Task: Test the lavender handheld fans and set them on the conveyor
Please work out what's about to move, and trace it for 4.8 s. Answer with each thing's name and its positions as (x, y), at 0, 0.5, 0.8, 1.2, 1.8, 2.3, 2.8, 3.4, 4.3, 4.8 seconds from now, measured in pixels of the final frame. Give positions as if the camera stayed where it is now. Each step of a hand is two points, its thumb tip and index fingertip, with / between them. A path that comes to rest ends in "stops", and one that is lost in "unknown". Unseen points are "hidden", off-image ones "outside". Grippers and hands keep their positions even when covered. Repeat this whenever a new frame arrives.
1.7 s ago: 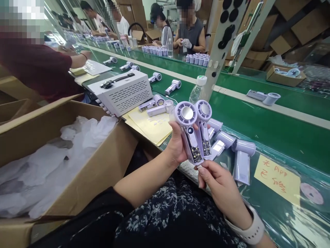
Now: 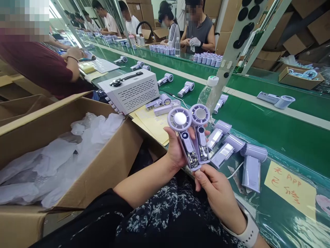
lavender handheld fan: (184, 134) (191, 135) (199, 133) (198, 133) (190, 133) (179, 128) (194, 137) (217, 150) (209, 150) (213, 152)
lavender handheld fan: (201, 130) (207, 130) (212, 132) (210, 134) (204, 130) (190, 128) (237, 152) (253, 169) (241, 167) (241, 167)
white charging cable: (235, 172) (234, 172) (236, 171) (237, 172) (234, 174) (227, 168) hidden hidden hidden hidden
left hand: (165, 125)/(192, 139) (173, 131)/(199, 145) (186, 132)/(205, 143) (209, 147)/(205, 140) (175, 126)/(198, 138) (162, 118)/(184, 128) unknown
right hand: (195, 169)/(195, 185) (198, 168)/(195, 181) (203, 166)/(198, 178) (202, 163)/(199, 181) (196, 164)/(193, 174) (190, 158)/(187, 167) (210, 162)/(208, 148) (241, 180)/(236, 165) (235, 172)/(229, 166) (234, 169)/(226, 166)

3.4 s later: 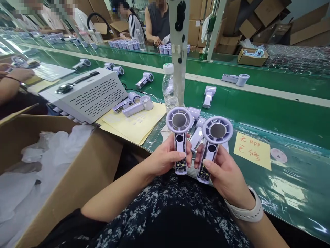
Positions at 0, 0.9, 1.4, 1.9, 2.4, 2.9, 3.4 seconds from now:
lavender handheld fan: (180, 136) (176, 138) (179, 139) (179, 139) (186, 145) (178, 144) (184, 145)
lavender handheld fan: (213, 145) (206, 146) (207, 145) (207, 146) (215, 151) (213, 151) (217, 149)
left hand: (189, 155)/(188, 143) (183, 147)/(181, 140) (186, 149)/(183, 143) (180, 139)/(180, 140) (183, 149)/(179, 143) (189, 152)/(186, 145) (183, 150)/(187, 137)
right hand: (203, 158)/(201, 145) (201, 152)/(197, 148) (200, 149)/(196, 148) (206, 145)/(198, 149) (224, 146)/(206, 142) (216, 144)/(205, 148) (225, 144)/(214, 140)

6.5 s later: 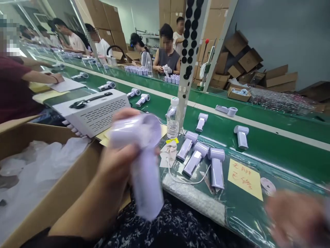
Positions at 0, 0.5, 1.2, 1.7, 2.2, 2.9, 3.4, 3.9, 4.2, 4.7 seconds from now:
lavender handheld fan: (139, 158) (169, 177) outside hidden hidden hidden hidden hidden hidden hidden
lavender handheld fan: (152, 134) (253, 174) outside hidden hidden hidden hidden hidden hidden hidden
lavender handheld fan: (241, 135) (241, 135) (241, 135) (246, 130) (222, 134) (154, 143) (163, 138) (159, 139) (157, 139) (153, 141)
lavender handheld fan: (202, 121) (202, 121) (202, 121) (202, 121) (187, 128) (145, 148) (155, 142) (152, 146) (150, 147) (143, 147)
white charging cable: (188, 182) (188, 182) (188, 182) (188, 182) (188, 182) (170, 166) (191, 180) (199, 176) stops
small black display cover: hidden hidden hidden hidden hidden (150, 150) (158, 142) (157, 147) (156, 148) (148, 147)
left hand: (151, 134)/(147, 117) (168, 166)/(168, 133) (172, 185)/(181, 183) (139, 167)/(146, 167) (131, 170)/(142, 168) (135, 145)/(155, 150) (140, 136)/(165, 141) (137, 141)/(166, 148) (136, 145)/(165, 150) (126, 142)/(159, 151)

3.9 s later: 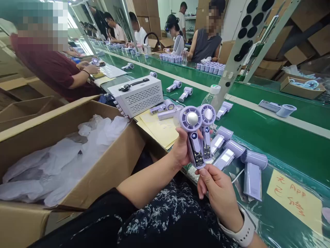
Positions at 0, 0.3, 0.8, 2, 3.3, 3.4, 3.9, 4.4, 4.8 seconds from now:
lavender handheld fan: (207, 127) (205, 127) (198, 128) (182, 124) (224, 161) (220, 160) (220, 159) (224, 147) (230, 152)
lavender handheld fan: (193, 134) (191, 133) (182, 132) (170, 130) (207, 158) (204, 159) (205, 157) (209, 154) (212, 161)
small metal blade: hidden hidden hidden hidden hidden (233, 174) (228, 175) (220, 164) (220, 168)
small black display cover: (194, 136) (193, 137) (185, 134) (171, 133) (201, 159) (200, 161) (202, 160) (208, 157) (212, 164)
left hand: (177, 126)/(201, 138) (176, 129)/(200, 141) (167, 125)/(193, 141) (154, 123)/(178, 135) (190, 147)/(206, 167) (186, 148)/(205, 169) (190, 147)/(207, 167) (192, 143)/(222, 158) (198, 150)/(224, 160)
right hand: (200, 164)/(196, 177) (199, 165)/(196, 179) (203, 160)/(201, 178) (205, 152)/(202, 146) (235, 176)/(229, 170) (235, 179)/(230, 173) (231, 183)/(227, 181) (222, 168)/(219, 165) (224, 168)/(220, 169)

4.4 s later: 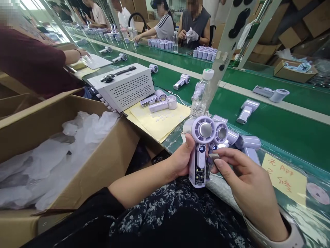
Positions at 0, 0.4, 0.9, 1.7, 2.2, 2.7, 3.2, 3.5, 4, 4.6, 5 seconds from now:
lavender handheld fan: (219, 138) (224, 142) (224, 143) (226, 146) (235, 155) (230, 152) (229, 152) (224, 148) (231, 160) (232, 159) (234, 161)
lavender handheld fan: (201, 147) (203, 153) (205, 154) (207, 156) (209, 164) (209, 162) (210, 164) (208, 164) (209, 169) (209, 169) (211, 171)
small metal blade: (214, 156) (214, 159) (214, 160) (216, 162) (216, 172) (217, 172) (218, 173) (217, 173) (218, 176) stops
small black display cover: (202, 148) (206, 156) (207, 157) (210, 161) (210, 167) (211, 171) (211, 170) (211, 170) (211, 169) (212, 170) (212, 173)
left hand: (185, 135)/(217, 148) (190, 142)/(219, 151) (193, 145)/(211, 156) (200, 149)/(223, 157) (199, 151)/(226, 167) (208, 160)/(224, 166) (211, 163)/(223, 169) (215, 168)/(223, 165) (201, 151)/(226, 172) (201, 152)/(223, 167) (205, 156)/(227, 170)
right hand: (217, 159)/(213, 156) (218, 159)/(215, 160) (220, 161)/(216, 160) (223, 166)/(217, 166) (223, 171)/(219, 175) (225, 174)/(221, 180) (223, 176)/(219, 179) (225, 176)/(220, 181) (222, 177)/(218, 181) stops

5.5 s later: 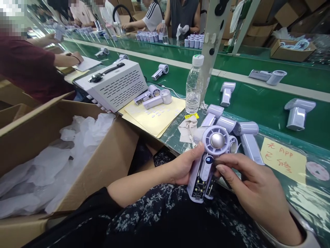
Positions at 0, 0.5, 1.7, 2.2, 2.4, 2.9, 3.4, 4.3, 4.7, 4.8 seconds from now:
lavender handheld fan: (230, 147) (228, 148) (173, 124) (190, 127) (187, 132) (189, 126) (191, 128) (193, 140) (213, 155) (222, 169)
lavender handheld fan: (208, 159) (205, 159) (158, 142) (176, 145) (173, 145) (175, 143) (176, 144) (176, 147) (195, 170) (200, 184)
small metal blade: (214, 162) (212, 164) (160, 143) hidden hidden hidden hidden hidden (177, 126) (177, 126)
small black display cover: (209, 160) hidden hidden hidden (185, 145) (187, 150) (189, 151) (204, 144) (234, 131) (223, 138)
left hand: (199, 142)/(223, 161) (209, 155)/(218, 160) (152, 138)/(170, 140) (174, 138)/(191, 142) (178, 141)/(186, 145) (188, 150)/(184, 149) (189, 151)/(185, 153) (175, 143)/(190, 149) (177, 184)/(202, 180) (187, 164)/(197, 184)
right hand: (219, 163)/(214, 165) (219, 165)/(213, 166) (166, 145)/(161, 145) (182, 142)/(179, 148) (182, 143)/(187, 150) (183, 149)/(192, 158) (186, 151)/(187, 159) (205, 138)/(209, 157) (233, 129)/(229, 138) (221, 135)/(218, 145)

